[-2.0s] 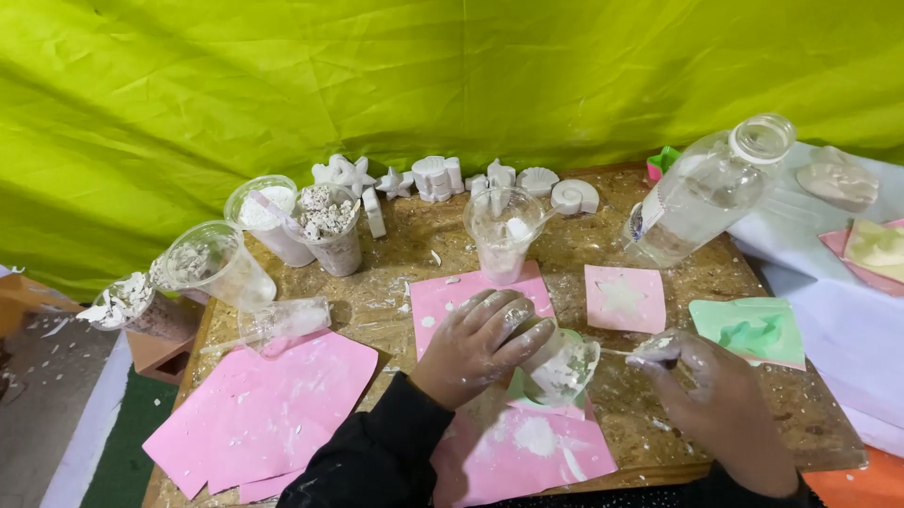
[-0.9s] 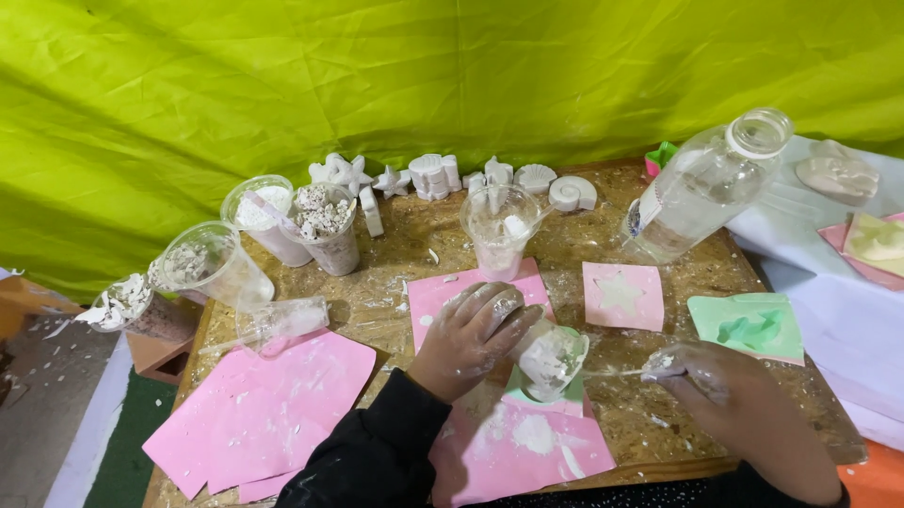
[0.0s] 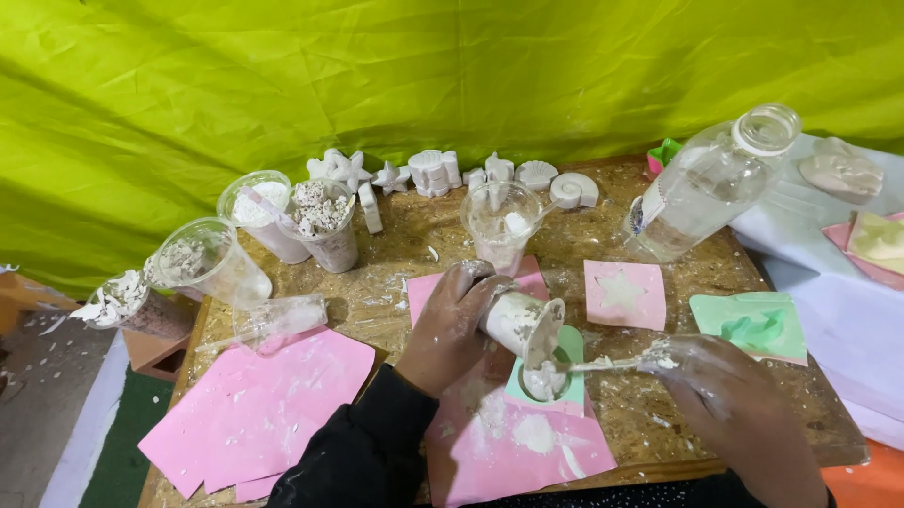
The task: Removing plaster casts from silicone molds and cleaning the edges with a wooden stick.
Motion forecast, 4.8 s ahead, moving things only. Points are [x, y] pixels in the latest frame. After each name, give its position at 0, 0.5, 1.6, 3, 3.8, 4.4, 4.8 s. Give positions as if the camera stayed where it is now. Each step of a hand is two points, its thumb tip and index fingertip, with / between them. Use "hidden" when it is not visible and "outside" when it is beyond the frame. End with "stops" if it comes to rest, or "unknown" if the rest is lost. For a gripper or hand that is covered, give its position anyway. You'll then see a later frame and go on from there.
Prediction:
small plaster-coated plastic cup: [521, 325] [518, 327] [541, 343] [550, 355] [550, 359] [549, 356] [547, 346]
plaster-coated wooden stick: [600, 365] [608, 354] [580, 363] [583, 384] [597, 380] [609, 386] [604, 390]
left hand: [485, 314]/[505, 274] [497, 321]/[505, 280] [507, 316]/[517, 299] [520, 335]/[556, 325] [518, 333]/[557, 326] [509, 321]/[553, 319] [497, 322]/[545, 309]
right hand: [666, 382]/[659, 360] [689, 369]/[708, 375] [609, 388]/[610, 370] [596, 402]/[597, 402] [622, 399]/[624, 395] [644, 407]/[639, 405] [639, 413]/[639, 412]

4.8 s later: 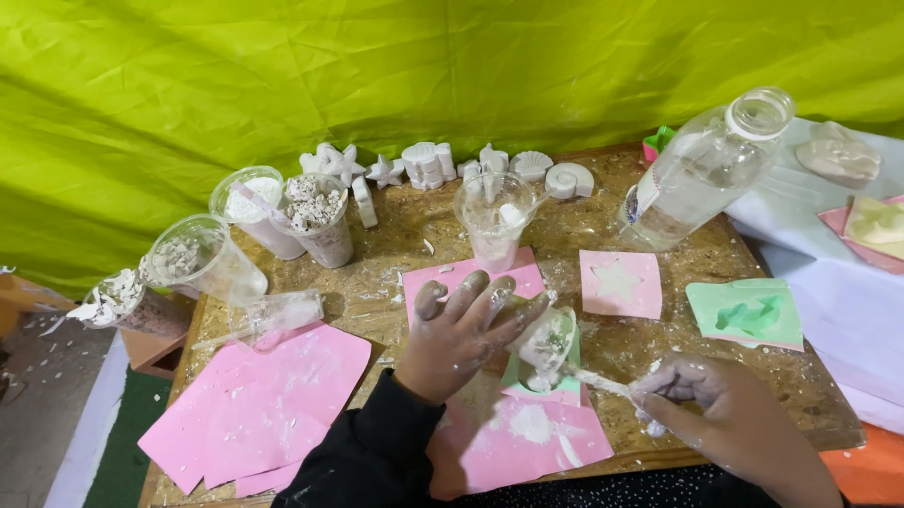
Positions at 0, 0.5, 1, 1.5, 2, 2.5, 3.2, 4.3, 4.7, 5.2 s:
small plaster-coated plastic cup: [542, 337] [518, 318] [511, 317] [506, 326] [528, 348] [533, 341] [540, 334] [527, 329] [532, 330] [496, 288]
plaster-coated wooden stick: [600, 381] [603, 375] [585, 360] [595, 347] [575, 347] [575, 345] [582, 331] [582, 341] [588, 348] [586, 351]
left hand: [492, 314]/[540, 300] [464, 300]/[511, 274] [503, 320]/[498, 277] [507, 323]/[501, 291] [525, 338]/[524, 302] [519, 331]/[522, 287] [507, 312]/[524, 296] [491, 318]/[504, 283] [499, 315]/[508, 288] [477, 298]/[467, 250]
right hand: [635, 402]/[635, 402] [645, 395]/[643, 397] [637, 369]/[631, 352] [649, 355]/[634, 347] [584, 376]/[606, 375] [596, 368]/[606, 365] [612, 357]/[606, 338] [611, 353]/[604, 334] [624, 351]/[614, 344] [646, 358]/[642, 340]

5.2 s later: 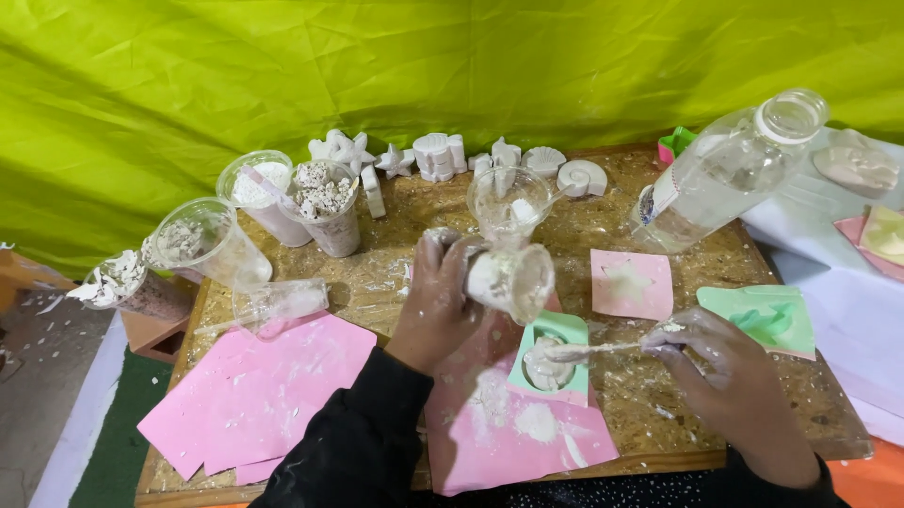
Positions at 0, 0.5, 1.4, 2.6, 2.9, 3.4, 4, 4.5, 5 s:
small plaster-coated plastic cup: [508, 281] [459, 273] [507, 307] [526, 343] [509, 321] [500, 317] [502, 315] [472, 281] [469, 278]
plaster-coated wooden stick: [596, 349] [586, 347] [592, 350] [615, 357] [612, 354] [601, 355] [528, 329] hidden hidden
green silicone mold with round cavity: [549, 360] [549, 360] [549, 360] [549, 360] [549, 360] [549, 360] [549, 360] [549, 363] [560, 384]
left hand: [489, 290]/[481, 241] [485, 310]/[478, 260] [513, 345]/[513, 266] [530, 378]/[517, 292] [520, 360]/[512, 287] [500, 361]/[508, 282] [504, 366]/[515, 278] [482, 328]/[476, 253] [502, 380]/[498, 380]
right hand: [658, 357]/[653, 339] [647, 358]/[642, 343] [641, 363]/[663, 355] [673, 369]/[700, 353] [672, 360]/[715, 426] [669, 364]/[677, 354] [629, 378]/[629, 349] [585, 350]/[571, 315] [600, 366]/[599, 344]

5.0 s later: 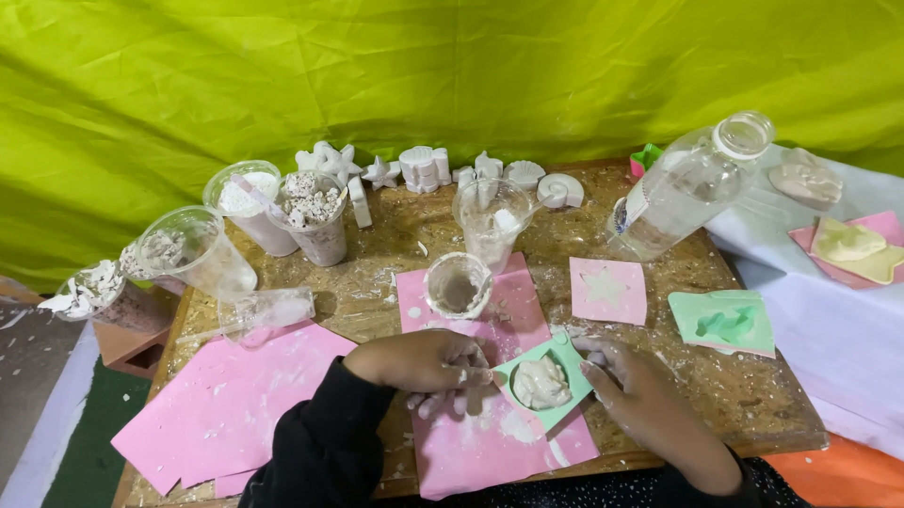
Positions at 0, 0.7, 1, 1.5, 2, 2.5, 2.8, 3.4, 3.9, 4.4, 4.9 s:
left hand: [488, 384]/[483, 385] [493, 373]/[458, 402] [493, 378]/[472, 395] [494, 368]/[463, 397] [495, 376]/[482, 407] [498, 373]/[478, 397] [498, 374]/[482, 403] [493, 373]/[477, 403] [497, 374]/[474, 394] stops
right hand: [581, 368]/[580, 349] [568, 362]/[567, 339] [568, 360]/[572, 343] [579, 352]/[588, 338] [568, 354]/[572, 349] [570, 361]/[580, 339] [553, 401]/[576, 338] [550, 366]/[576, 338] [548, 367]/[570, 339] [565, 358]/[570, 339] [576, 343]/[568, 333]

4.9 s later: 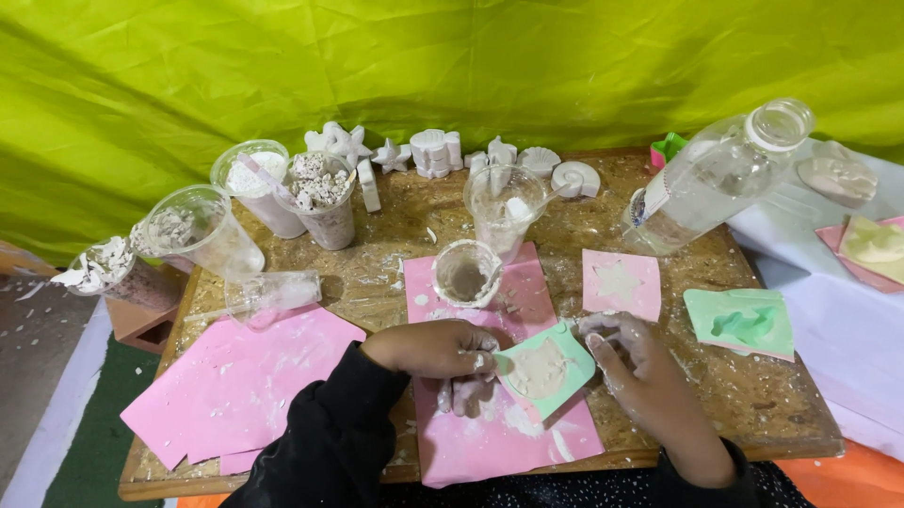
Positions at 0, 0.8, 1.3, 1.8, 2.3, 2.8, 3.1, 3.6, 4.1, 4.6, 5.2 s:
left hand: [508, 364]/[486, 381] [509, 365]/[481, 383] [511, 368]/[483, 380] [511, 363]/[505, 370] [507, 352]/[463, 377] [517, 357]/[472, 381] [490, 361]/[468, 383] [497, 353]/[460, 385] [495, 352]/[473, 370] [509, 348]/[479, 379] [498, 345]/[480, 380]
right hand: [591, 340]/[582, 329] [583, 361]/[576, 355] [595, 334]/[610, 285] [577, 360]/[586, 298] [581, 355]/[596, 295] [582, 357]/[601, 295] [586, 354]/[604, 294] [589, 352]/[601, 299] [585, 353]/[595, 312] [579, 349]/[586, 334] [570, 359]/[582, 332]

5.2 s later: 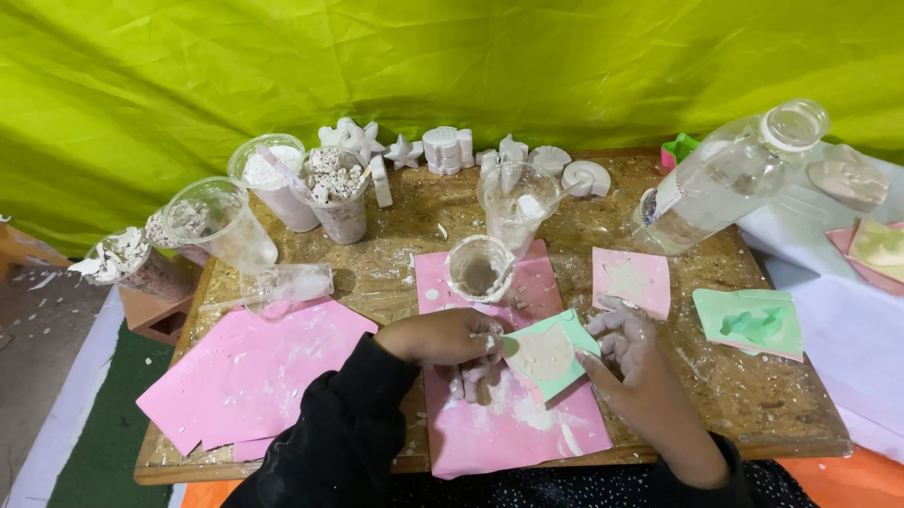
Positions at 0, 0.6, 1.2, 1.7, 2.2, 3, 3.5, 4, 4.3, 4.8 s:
green silicone mold with round cavity: [549, 354] [547, 356] [546, 356] [548, 355] [549, 355] [550, 355] [553, 352] [579, 361] [610, 370] [664, 366]
left hand: [507, 341]/[489, 376] [513, 344]/[480, 373] [510, 343]/[483, 369] [504, 345]/[483, 370] [501, 346]/[486, 375] [499, 346]/[480, 373] [512, 345]/[495, 378] [540, 355]/[519, 384] [557, 356]/[558, 389] [538, 371]/[538, 386]
right hand: [578, 357]/[591, 330] [583, 345]/[607, 295] [575, 340]/[611, 294] [596, 340]/[608, 332] [572, 350]/[611, 294] [591, 341]/[614, 294] [590, 342]/[614, 292] [621, 342]/[628, 368] [661, 355]/[660, 333] [721, 356]/[735, 340]

